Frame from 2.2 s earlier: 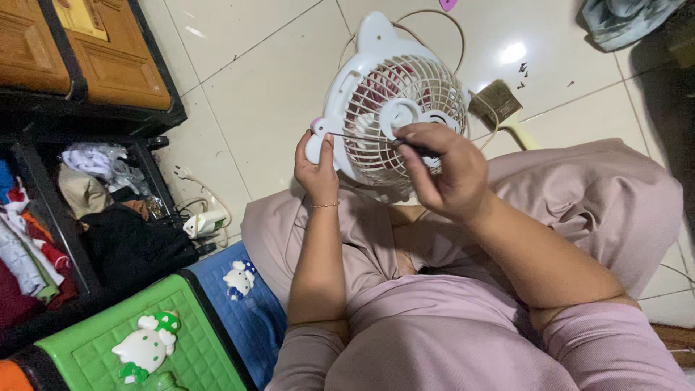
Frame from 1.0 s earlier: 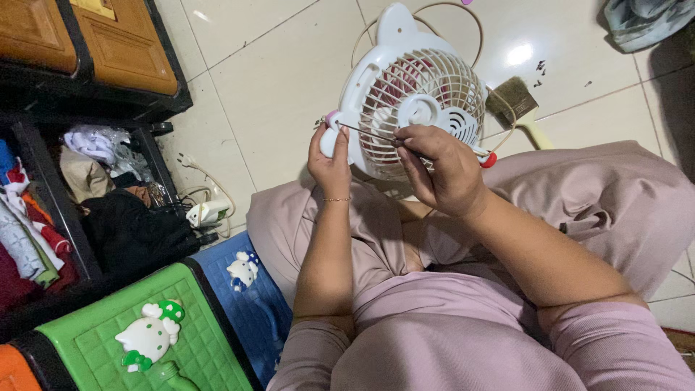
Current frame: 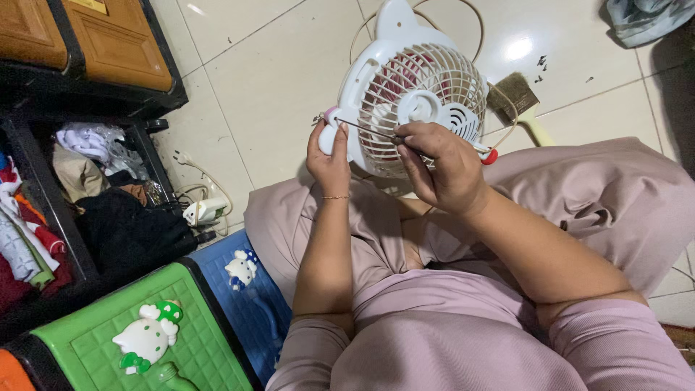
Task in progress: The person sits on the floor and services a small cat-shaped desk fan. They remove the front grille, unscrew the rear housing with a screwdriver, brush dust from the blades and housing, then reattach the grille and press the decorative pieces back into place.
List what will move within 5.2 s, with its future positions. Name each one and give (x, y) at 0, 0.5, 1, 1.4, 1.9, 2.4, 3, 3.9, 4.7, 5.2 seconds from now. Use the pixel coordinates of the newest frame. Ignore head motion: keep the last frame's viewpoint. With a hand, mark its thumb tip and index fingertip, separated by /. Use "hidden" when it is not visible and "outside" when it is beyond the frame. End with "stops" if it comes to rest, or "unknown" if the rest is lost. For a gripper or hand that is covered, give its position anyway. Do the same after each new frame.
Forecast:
blue-handled screwdriver: (391, 138) (393, 139) (384, 139) (388, 139) (382, 157) (380, 149) (387, 137) (390, 134) (393, 135) (385, 139)
right hand: (402, 147)/(413, 140) (397, 152)/(408, 131) (402, 157)/(398, 119) (394, 163)/(402, 130) (389, 170)/(410, 158) (399, 176)/(391, 153) (405, 161)/(403, 142) (397, 155)/(400, 136) (399, 151)/(410, 133) (396, 153)/(401, 136)

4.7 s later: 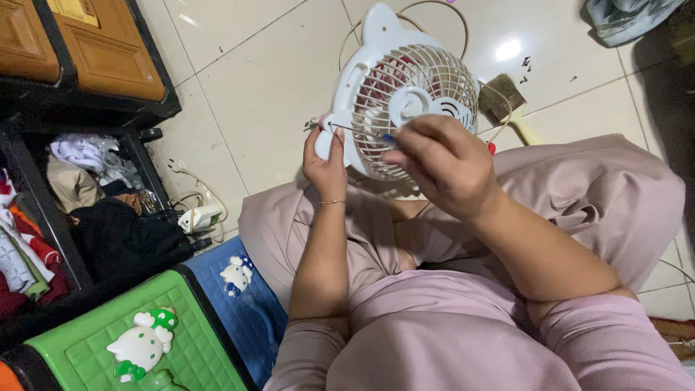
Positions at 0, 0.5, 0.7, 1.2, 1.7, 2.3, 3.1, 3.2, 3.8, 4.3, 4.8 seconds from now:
white cat-shaped desk fan: (404, 103) (402, 104) (402, 104) (405, 103) (406, 105) (407, 103) (401, 104) (399, 103) (369, 87) (368, 82) (375, 80)
blue-handled screwdriver: (382, 138) (374, 142) (376, 140) (367, 140) (372, 149) (369, 147) (452, 119) (475, 104) (631, 50) (647, 52) (661, 57)
left hand: (338, 133)/(322, 126) (337, 134)/(323, 128) (337, 135)/(323, 127) (340, 132)/(322, 120) (341, 135)/(324, 124) (342, 133)/(327, 122) (337, 132)/(323, 123) (335, 130)/(322, 122) (310, 113)/(309, 113) (308, 129)/(311, 116) (307, 129)/(316, 122)
right hand: (389, 154)/(399, 135) (386, 156)/(389, 139) (384, 157)/(397, 139) (403, 164)/(380, 141) (376, 167)/(393, 148) (387, 168)/(379, 146) (471, 124)/(487, 113) (527, 102)/(542, 88) (667, 38)/(682, 32) (691, 25)/outside outside

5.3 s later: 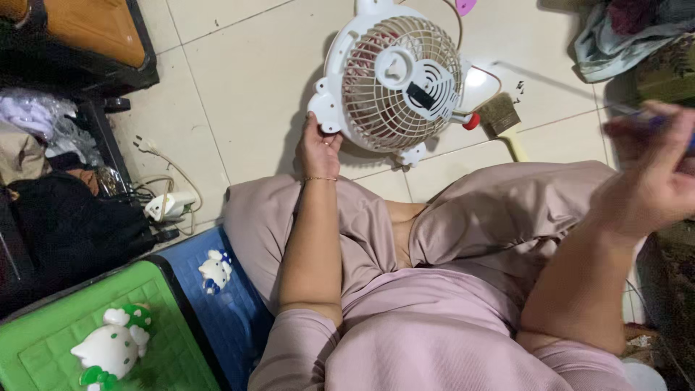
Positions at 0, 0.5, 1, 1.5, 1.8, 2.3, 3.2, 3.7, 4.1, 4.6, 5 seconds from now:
white cat-shaped desk fan: (391, 80) (395, 84) (396, 94) (397, 99) (397, 98) (399, 96) (400, 96) (399, 95) (398, 95) (404, 95) (405, 94)
blue-handled screwdriver: (603, 101) (403, 160) (391, 165) (391, 166) (390, 167) (391, 168) (382, 179) (374, 183) (380, 190) (393, 166) (393, 167)
left hand: (309, 115)/(319, 109) (312, 118)/(324, 113) (307, 128)/(320, 123) (307, 130)/(320, 125) (307, 131)/(320, 126) (308, 129)/(321, 123) (308, 127)/(324, 122) (309, 128)/(324, 123) (308, 126)/(321, 121) (313, 127)/(326, 122) (314, 129)/(327, 123)
right hand: (673, 128)/(659, 123) (433, 172)/(448, 165) (413, 184)/(426, 177) (410, 186)/(424, 179) (409, 185)/(422, 178) (409, 184)/(423, 180) (389, 201)/(398, 194) (390, 213)/(388, 200) (388, 214)/(391, 200) (400, 176)/(413, 171) (398, 177)/(413, 172)

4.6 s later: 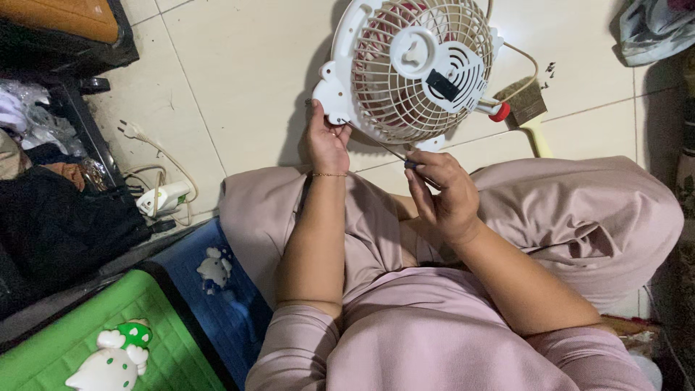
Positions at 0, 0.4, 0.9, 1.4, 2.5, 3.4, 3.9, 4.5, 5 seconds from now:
left hand: (313, 104)/(328, 97) (315, 105)/(329, 98) (315, 105)/(330, 96) (320, 103)/(331, 97) (330, 112)/(336, 95) stops
right hand: (409, 168)/(424, 166) (407, 169)/(424, 167) (405, 166)/(422, 155) (411, 168)/(413, 147) (414, 162)/(439, 159) (408, 173)/(430, 166) (415, 177)/(421, 156) (420, 174)/(419, 160) (410, 174)/(424, 159)

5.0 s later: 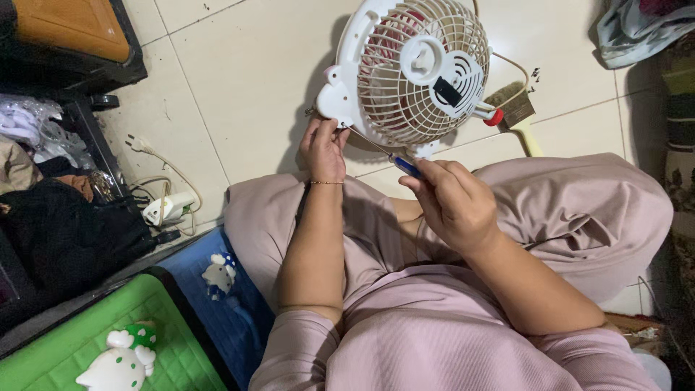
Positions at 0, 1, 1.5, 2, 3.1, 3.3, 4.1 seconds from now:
white cat-shaped desk fan: (413, 70) (417, 70) (418, 69) (415, 70) (417, 70) (422, 72) (455, 76)
blue-handled screwdriver: (392, 157) (400, 154) (397, 156) (399, 154) (404, 151) (429, 160) (506, 98)
left hand: (331, 119)/(332, 115) (333, 125)/(334, 109) (333, 121)/(334, 112) (331, 123)/(334, 118) (319, 117)/(332, 109) (323, 114)/(335, 107) (371, 107)/(376, 102)
right hand: (407, 176)/(420, 160) (410, 169)/(431, 158) (419, 174)/(420, 153) (410, 166)/(432, 159) (415, 161)/(436, 157) (457, 157)/(470, 153) (447, 115)/(521, 60)

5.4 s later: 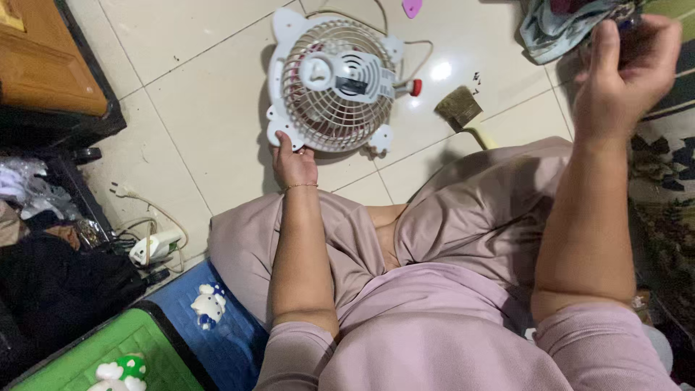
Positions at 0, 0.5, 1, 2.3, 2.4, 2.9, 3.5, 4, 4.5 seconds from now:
white cat-shaped desk fan: (331, 84) (326, 88) (325, 90) (344, 95) (343, 95) (337, 111) (340, 111) stops
blue-handled screwdriver: (592, 38) (517, 50) (518, 54) (425, 143) (422, 145) (426, 153) (424, 150) (418, 148) (410, 151)
left hand: (278, 133)/(280, 124) (275, 136)/(289, 128) (276, 137)/(298, 132) (306, 136)/(343, 130) (304, 143)/(332, 134) (297, 155)/(332, 146) stops
right hand: (604, 40)/(619, 35) (519, 42)/(533, 46) (521, 44)/(536, 44) (455, 130)/(460, 129) (450, 130)/(456, 130) (456, 141)/(460, 140) (454, 139)/(459, 138) (441, 141)/(449, 136) (428, 153)/(437, 141)

